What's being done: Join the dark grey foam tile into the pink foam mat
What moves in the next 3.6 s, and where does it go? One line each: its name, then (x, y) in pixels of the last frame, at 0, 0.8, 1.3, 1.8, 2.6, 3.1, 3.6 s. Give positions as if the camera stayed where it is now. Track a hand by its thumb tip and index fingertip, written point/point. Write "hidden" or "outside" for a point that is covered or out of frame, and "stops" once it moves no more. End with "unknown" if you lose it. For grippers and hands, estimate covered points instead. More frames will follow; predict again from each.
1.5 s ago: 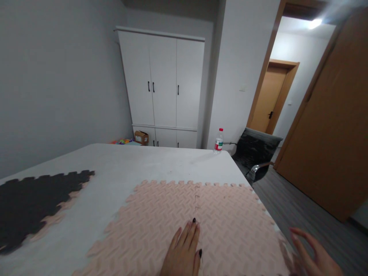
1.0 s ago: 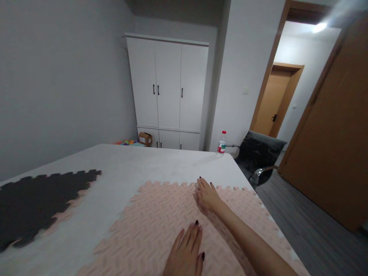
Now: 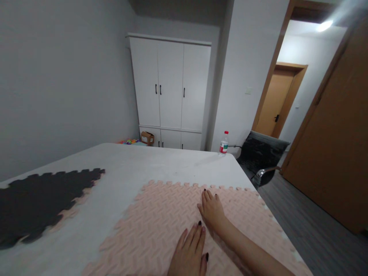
dark grey foam tile: (43, 198) (43, 198) (88, 169) (132, 140) (225, 168) stops
right hand: (199, 204)/(202, 193) (256, 205)/(254, 199) (262, 210)/(261, 200) (257, 194)/(255, 187) (246, 182)/(247, 177) (245, 183)/(247, 181) (244, 183)/(246, 182)

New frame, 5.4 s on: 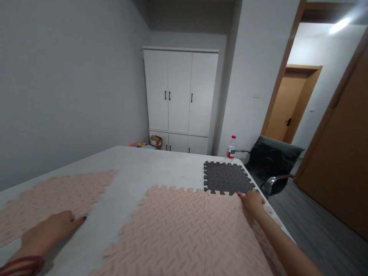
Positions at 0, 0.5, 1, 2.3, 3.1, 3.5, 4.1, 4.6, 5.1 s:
right hand: (237, 192)/(248, 194) (240, 191)/(249, 191) (211, 171)/(208, 180) (202, 185)/(208, 187) (199, 186)/(209, 184) (200, 186)/(209, 185) (186, 180)/(191, 173) (196, 171)/(201, 166) (198, 164)/(201, 161)

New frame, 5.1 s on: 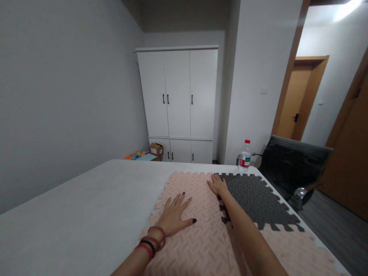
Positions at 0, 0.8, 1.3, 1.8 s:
right hand: (209, 182)/(213, 176) (207, 212)/(210, 200) outside unknown

